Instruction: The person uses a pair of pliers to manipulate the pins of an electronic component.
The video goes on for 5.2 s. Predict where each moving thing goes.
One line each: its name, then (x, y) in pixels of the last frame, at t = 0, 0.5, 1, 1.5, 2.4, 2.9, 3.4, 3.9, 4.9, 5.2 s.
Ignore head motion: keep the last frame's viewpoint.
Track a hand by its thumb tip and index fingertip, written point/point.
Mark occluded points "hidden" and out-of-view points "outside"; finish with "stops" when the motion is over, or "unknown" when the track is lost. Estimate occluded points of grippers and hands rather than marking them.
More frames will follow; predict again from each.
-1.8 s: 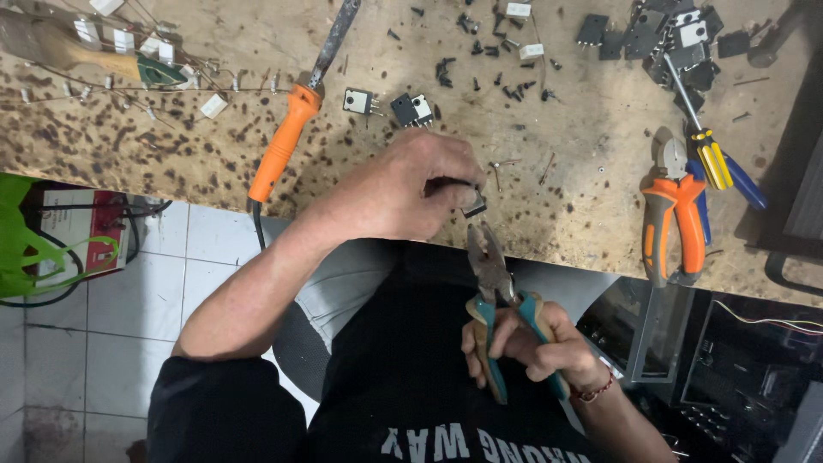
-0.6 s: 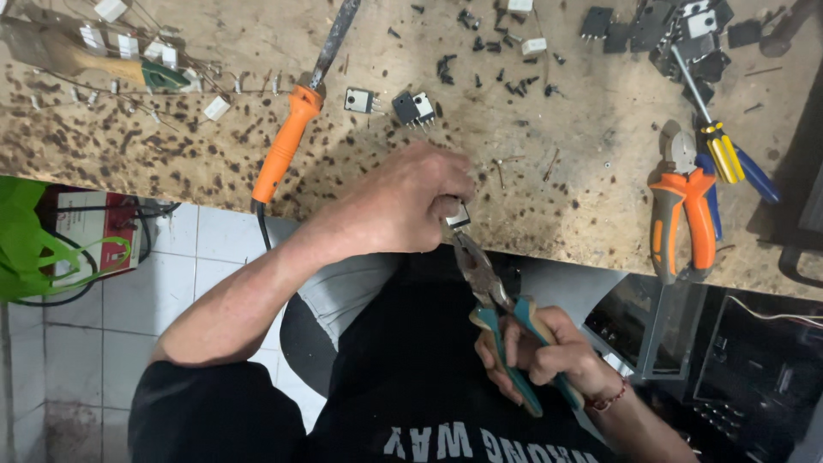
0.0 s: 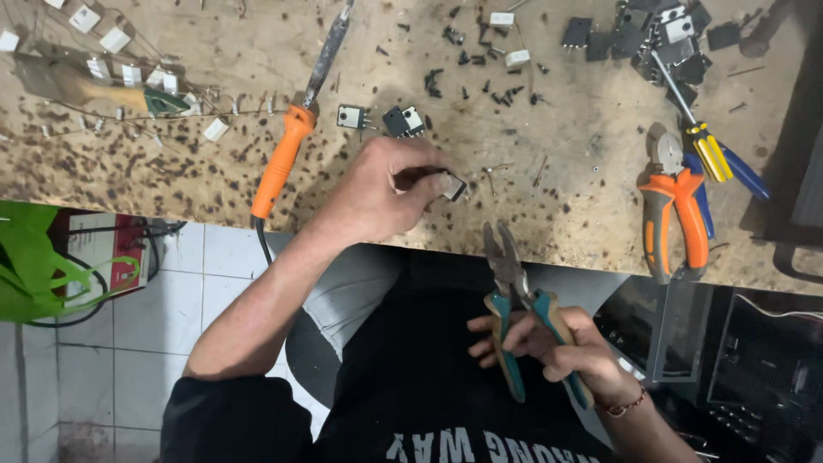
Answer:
teal and tan handled pliers: (512, 280) (511, 278) (542, 292) (582, 272) (498, 277) (504, 279) (506, 275) (502, 270) (511, 274) (504, 273)
black transistor with metal back: (454, 188) (433, 166) (427, 163) stops
black three-pin transistor: (576, 32) (576, 32) (576, 32) (552, 114) (463, 210) (471, 204) (476, 200) stops
left hand: (449, 181)/(460, 176) (435, 157)/(442, 163) (551, 26)/(585, 30) (556, 100)/(571, 100) (458, 204)/(476, 212) (471, 191)/(489, 199) (476, 186)/(491, 180) (477, 194)/(495, 182) (478, 191)/(494, 176) (481, 193)/(492, 185)
right hand: (544, 373)/(508, 349) (545, 373)/(508, 346) (573, 389)/(540, 356) (606, 378)/(574, 347) (550, 339)/(516, 357) (538, 364)/(527, 355) (522, 363)/(500, 340) (521, 355)/(494, 330) (521, 356)/(495, 322) (516, 354)/(489, 318)

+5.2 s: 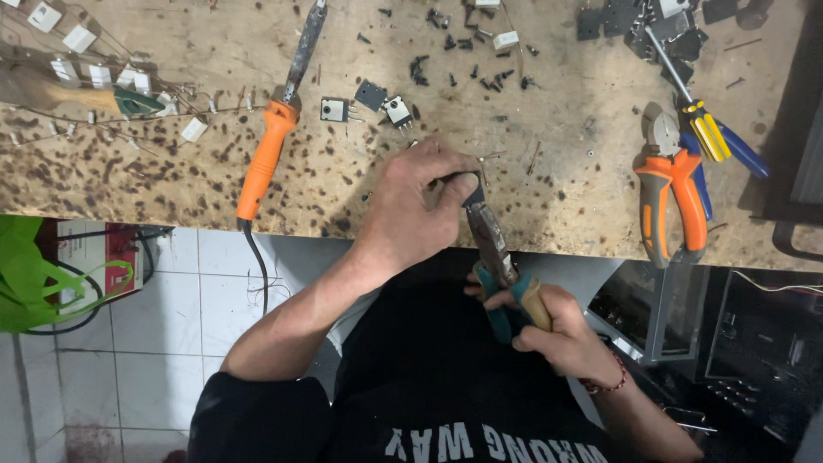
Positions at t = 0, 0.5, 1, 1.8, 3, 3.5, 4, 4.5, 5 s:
left hand: (472, 182)/(482, 174) (467, 186)/(478, 180) (469, 185)/(482, 174) (467, 182)/(479, 178) (463, 182)/(484, 182) (464, 180)/(482, 180) (458, 185)/(478, 187) (455, 192)/(475, 197) (465, 186)/(477, 173)
right hand: (514, 344)/(485, 309) (508, 327)/(501, 321) (508, 339)/(483, 308) (508, 339)/(489, 318) (559, 342)/(523, 350) (528, 367)/(522, 350) (536, 353)/(515, 353) (535, 378)/(517, 360) (503, 370)/(504, 357)

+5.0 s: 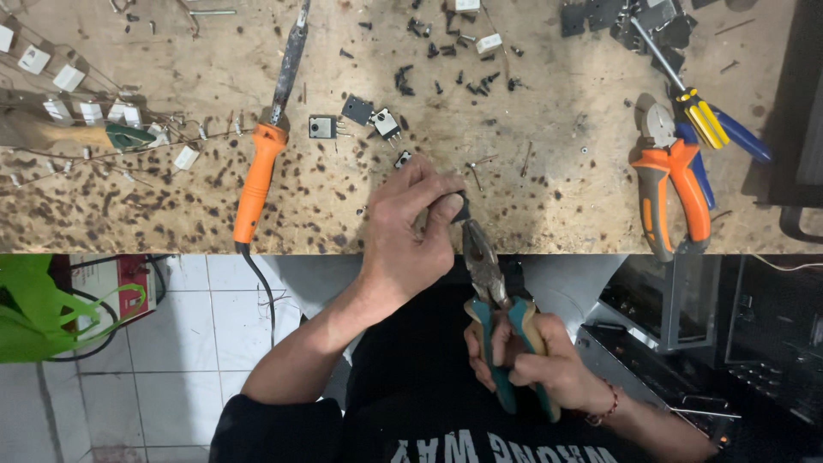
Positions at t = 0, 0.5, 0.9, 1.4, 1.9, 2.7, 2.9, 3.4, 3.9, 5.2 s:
left hand: (455, 197)/(465, 183) (456, 190)/(470, 184) (457, 193)/(473, 185) (458, 196)/(474, 188) (453, 195)/(469, 187) (449, 178)/(459, 170) (453, 183)/(458, 174) (455, 193)/(466, 176) (456, 189)/(463, 173) (458, 198)/(473, 188)
right hand: (507, 379)/(507, 366) (558, 373)/(518, 370) (560, 372)/(515, 366) (536, 357)/(505, 363) (526, 369)/(499, 359) (557, 372)/(512, 371) (544, 365)/(506, 360) (533, 367)/(501, 356) (533, 372)/(499, 357) (546, 365)/(523, 369)

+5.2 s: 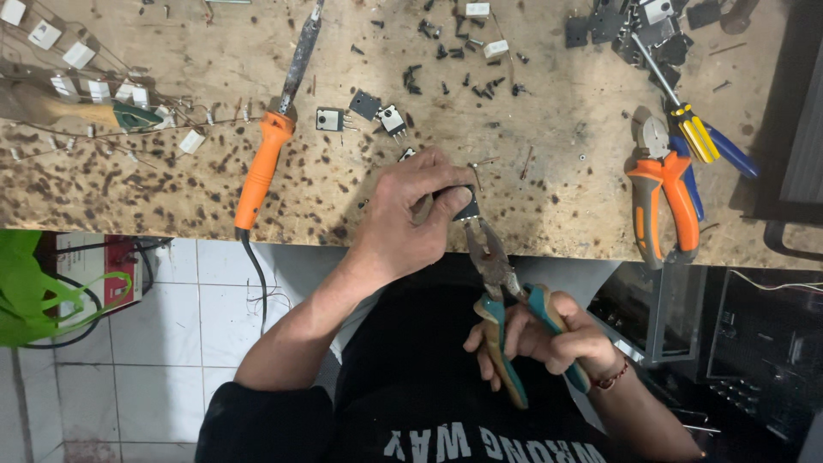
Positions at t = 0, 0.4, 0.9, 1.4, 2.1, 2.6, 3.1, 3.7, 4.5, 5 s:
teal and tan handled pliers: (499, 274) (495, 273) (512, 280) (559, 153) (563, 140) stops
black three-pin transistor: (465, 205) (464, 203) (455, 192) (478, 193) (481, 203) (483, 209) (371, 145) (373, 139) (375, 133) (375, 133)
black three-pin transistor: (576, 32) (576, 32) (576, 32) (576, 32) (576, 32) (576, 32) (576, 32) (576, 32) (537, 128) (475, 179)
left hand: (462, 193)/(478, 184) (463, 195)/(476, 185) (456, 183)/(462, 169) (470, 195)/(475, 181) (474, 197)/(472, 185) (474, 200)/(472, 185) (354, 132)/(367, 117) (399, 137)/(406, 123) (509, 187)/(508, 144) (469, 182)/(465, 180)
right hand: (541, 358)/(518, 361) (534, 358)/(506, 355) (550, 359)/(510, 351) (531, 209)/(572, 211) (493, 220)/(502, 200) (497, 217)/(506, 212) (657, 140)/(639, 136) (648, 19)/outside (548, 132)/(559, 126) (550, 214)/(598, 157)

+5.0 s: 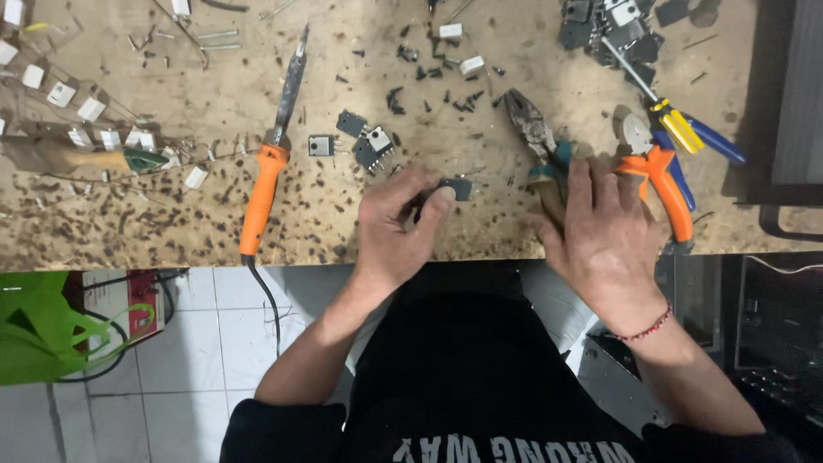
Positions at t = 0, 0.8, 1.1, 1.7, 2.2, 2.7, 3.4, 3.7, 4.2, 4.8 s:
teal and tan handled pliers: (541, 144) (457, 275) (462, 268) (468, 262) (474, 266) (466, 264) (470, 287) (474, 288) (480, 289) (488, 276)
black three-pin transistor: (457, 189) (396, 211) (403, 214) (412, 209) (417, 206) (421, 207) (416, 212) (419, 231) (423, 225) (427, 224)
left hand: (451, 193)/(448, 191) (390, 205)/(373, 219) (402, 207)/(378, 223) (409, 203)/(392, 221) (408, 200)/(402, 217) (415, 194)/(404, 213) (415, 211)/(414, 219) (416, 229)/(404, 246) (421, 219)/(405, 238) (429, 218)/(410, 237)
right hand: (538, 216)/(576, 158) (488, 336)/(465, 333) (487, 329)/(463, 317) (484, 324)/(477, 314) (479, 326)/(465, 313) (476, 323)/(465, 314) (511, 341)/(480, 341) (524, 340)/(492, 353) (514, 341)/(509, 354) (507, 327)/(490, 318)

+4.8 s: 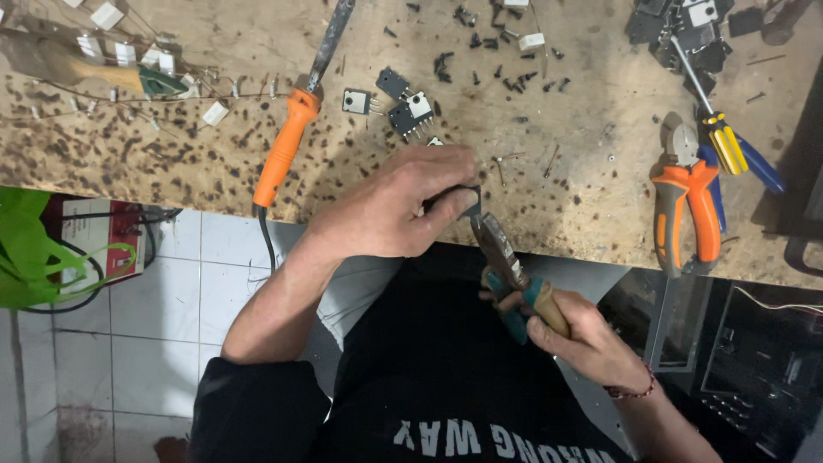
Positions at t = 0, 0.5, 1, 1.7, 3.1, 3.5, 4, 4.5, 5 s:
teal and tan handled pliers: (509, 268) (504, 267) (508, 263) (496, 263) (509, 276) (506, 281) (509, 277) (512, 280) (512, 286)
left hand: (472, 196)/(449, 213) (470, 191)/(445, 208) (467, 191)/(447, 207) (467, 186)/(438, 202) (473, 197)/(451, 213) (474, 203)/(446, 219) (475, 200)/(448, 215) (481, 206)/(451, 218) (478, 192)/(466, 206)
right hand: (524, 321)/(505, 310) (512, 315)/(499, 308) (518, 317)/(496, 298) (506, 314)/(496, 296) (559, 332)/(519, 343) (548, 335)/(525, 355) (553, 336)/(520, 353) (549, 371)/(544, 352) (560, 377)/(523, 361)

